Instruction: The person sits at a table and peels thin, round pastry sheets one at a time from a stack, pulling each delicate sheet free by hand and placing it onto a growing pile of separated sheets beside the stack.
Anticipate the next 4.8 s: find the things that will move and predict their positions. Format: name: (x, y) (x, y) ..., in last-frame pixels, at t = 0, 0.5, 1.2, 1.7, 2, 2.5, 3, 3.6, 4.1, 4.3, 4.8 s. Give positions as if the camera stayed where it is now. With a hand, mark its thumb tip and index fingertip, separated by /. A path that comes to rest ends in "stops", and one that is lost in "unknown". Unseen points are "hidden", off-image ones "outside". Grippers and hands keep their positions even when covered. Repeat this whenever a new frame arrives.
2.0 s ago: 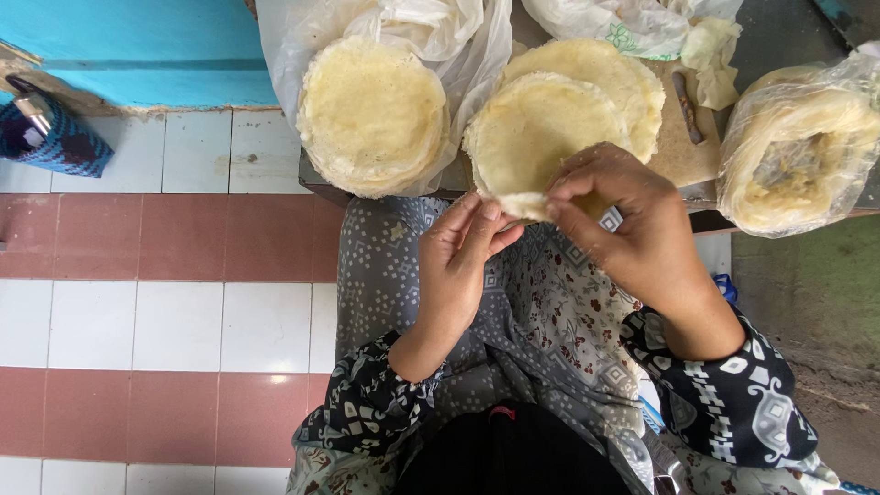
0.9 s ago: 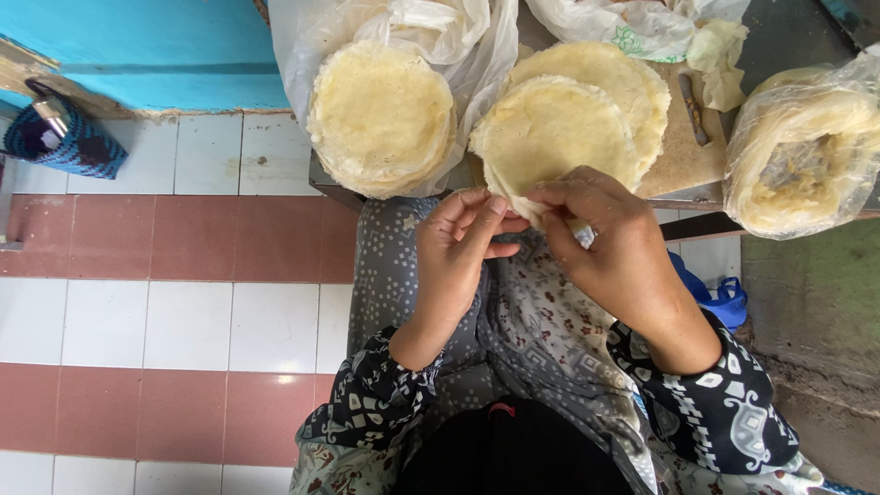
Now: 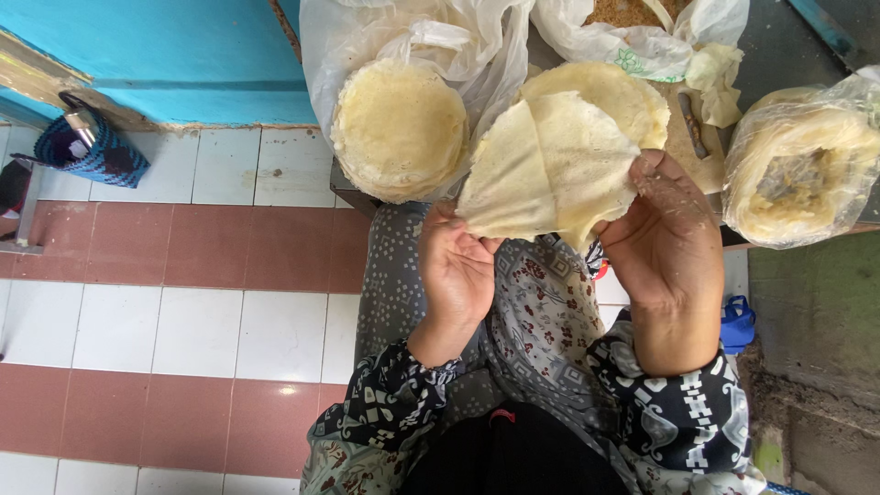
thin round pastry sheet: (516, 186) (514, 269) (447, 296) (384, 295) (327, 222) (405, 113) (426, 97) (410, 120) (406, 119) stops
thin round pastry sheet: (557, 165) (530, 276) (468, 301) (488, 282) (495, 294) (495, 298) (494, 299) (484, 298) (549, 187) (593, 113) (569, 150)
left hand: (453, 224)/(457, 212) (501, 238)/(526, 230) (460, 311)/(454, 314) (334, 279)/(337, 277) (311, 202)/(305, 195) (381, 68)/(374, 78) (414, 40)/(404, 43) (378, 80)/(369, 75) (369, 76)/(360, 78) (376, 97)/(352, 72) (504, 223)/(528, 219)
right hand: (651, 166)/(636, 164) (609, 235)/(598, 228) (479, 317)/(468, 301) (539, 267)/(525, 251) (522, 271)/(513, 261) (515, 282)/(505, 272) (510, 283)/(503, 273) (501, 298)/(495, 285) unknown

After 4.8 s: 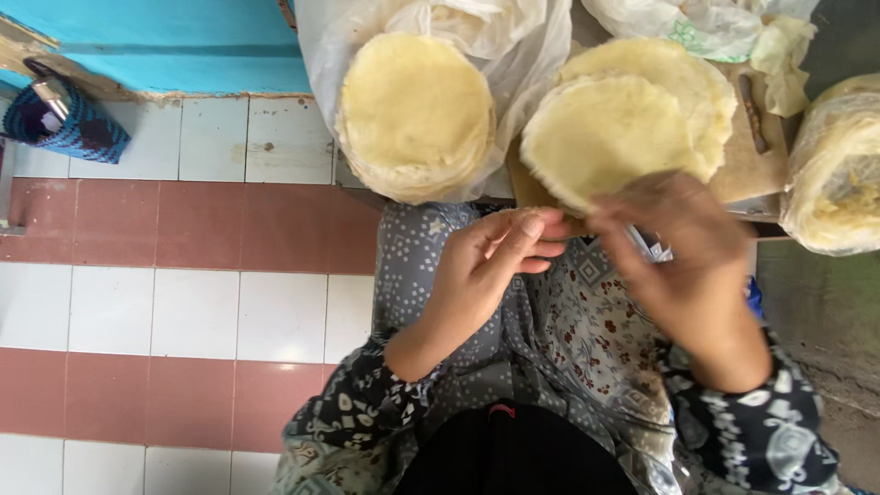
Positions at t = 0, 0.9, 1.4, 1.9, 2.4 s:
thin round pastry sheet: (605, 140) (586, 162) (580, 163) (572, 164) (486, 238)
left hand: (528, 220)/(551, 213) (560, 268)/(546, 222) (539, 256)/(528, 223) (523, 247)/(520, 222) (396, 251)/(423, 238)
right hand: (602, 210)/(606, 197) (576, 235)/(577, 216) (558, 246)/(559, 219) (550, 250)/(556, 208) (568, 215)/(556, 219)

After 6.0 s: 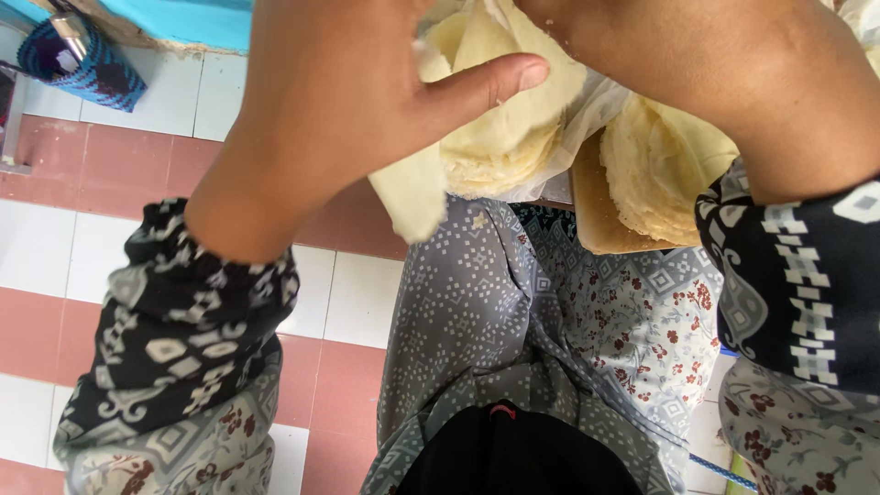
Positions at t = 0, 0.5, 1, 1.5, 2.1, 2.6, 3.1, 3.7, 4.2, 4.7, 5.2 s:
thin round pastry sheet: (509, 83) (504, 113) (487, 78) (481, 85) (489, 39) (489, 39) hidden hidden hidden hidden hidden
thin round pastry sheet: (410, 186) (390, 213) hidden hidden (408, 155) (460, 170) (497, 113) (483, 93) (472, 96) stops
thin round pastry sheet: (729, 124) (729, 124) (729, 124) (729, 124) (729, 124) (729, 124) (729, 124) (729, 124) (729, 124) (744, 118) outside
left hand: (489, 86)/(455, 10) (442, 90)/(416, 58) (387, 86)/(394, 73) (425, 175)/(432, 157) (440, 120)/(430, 73) (434, 136)/(436, 94) (439, 44)/(432, 48) (431, 26)/(418, 22) (484, 129)/(459, 50) (631, 217)/(650, 167) (651, 245)/(664, 171)

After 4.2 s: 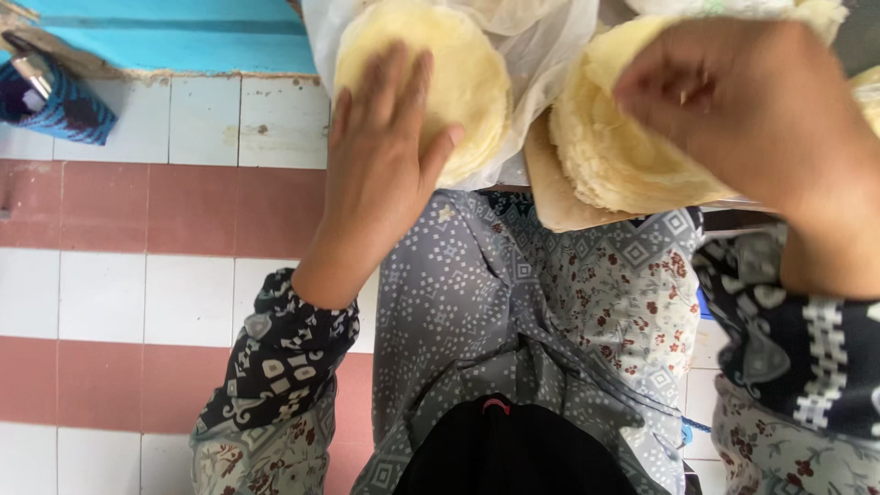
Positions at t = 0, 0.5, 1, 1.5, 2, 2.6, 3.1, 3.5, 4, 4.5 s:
thin round pastry sheet: (646, 89) (663, 77) (842, 27) (600, 166) (612, 148) (613, 172) (608, 170) (610, 168) (610, 177) (607, 174)
left hand: (450, 120)/(413, 41) (607, 192)/(620, 139) (632, 219)/(636, 142) (510, 190)/(522, 171) (562, 234)/(561, 206) (572, 218)/(574, 194) (564, 222)/(561, 195) (572, 226)/(574, 207) (565, 216)/(568, 198) (556, 210)/(553, 199)
right hand: (628, 96)/(635, 83) (730, 73)/(726, 74) outside (595, 249)/(601, 220) (584, 225)/(602, 183) (600, 239)/(604, 215) (593, 233)/(595, 216) (582, 239)/(585, 222) (599, 232)/(608, 222) (577, 236)/(586, 224)

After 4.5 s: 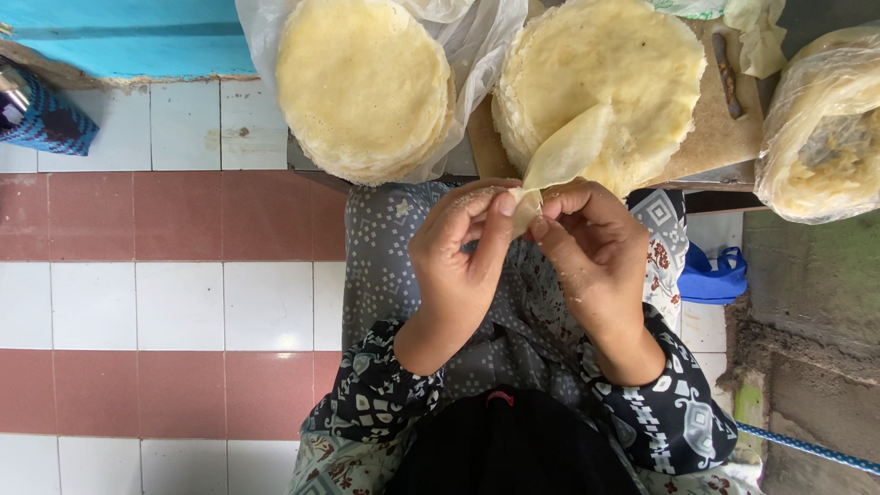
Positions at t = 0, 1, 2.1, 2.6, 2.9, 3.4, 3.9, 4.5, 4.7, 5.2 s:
thin round pastry sheet: hidden hidden (413, 223) (307, 190) (264, 161) hidden (326, 95) (351, 88) (330, 87) (336, 82)
thin round pastry sheet: (557, 162) (558, 195) (495, 210) (748, 61) (695, 13) (643, 51) stops
left hand: (511, 200)/(508, 189) (538, 224)/(537, 181) (349, 197)/(365, 196) (239, 172)/(250, 157) (259, 92)/(266, 91) (326, 28)/(317, 11) outside (356, 9)/outside (361, 21)/outside (436, 104)/(399, 30)
right hand: (538, 225)/(545, 213) (559, 216)/(563, 198) (589, 197)/(576, 175) (860, 75)/(834, 63) (658, 66)/(661, 13) (406, 122)/(398, 83) (440, 12)/(426, 13) (451, 26)/(457, 18) (452, 25)/(455, 20) (477, 11)/(476, 3)

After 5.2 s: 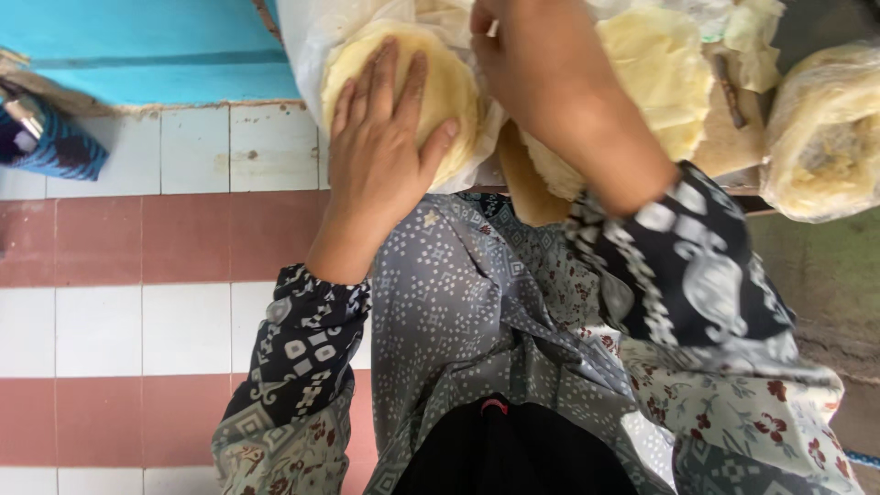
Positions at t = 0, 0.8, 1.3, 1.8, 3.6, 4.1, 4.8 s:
thin round pastry sheet: (660, 71) (587, 151) (505, 132) (429, 37) (418, 82) (412, 94) (403, 102)
left hand: (454, 123)/(418, 56) (585, 140)/(589, 106) (464, 113)/(474, 115) (403, 77)/(398, 72) (387, 81)/(376, 56) (460, 137)/(405, 63) (465, 144)/(429, 69)
right hand: (493, 38)/(493, 31) (635, 92)/(637, 61) (553, 86)/(541, 66) (475, 76)/(471, 63) (422, 22)/(436, 19) unknown

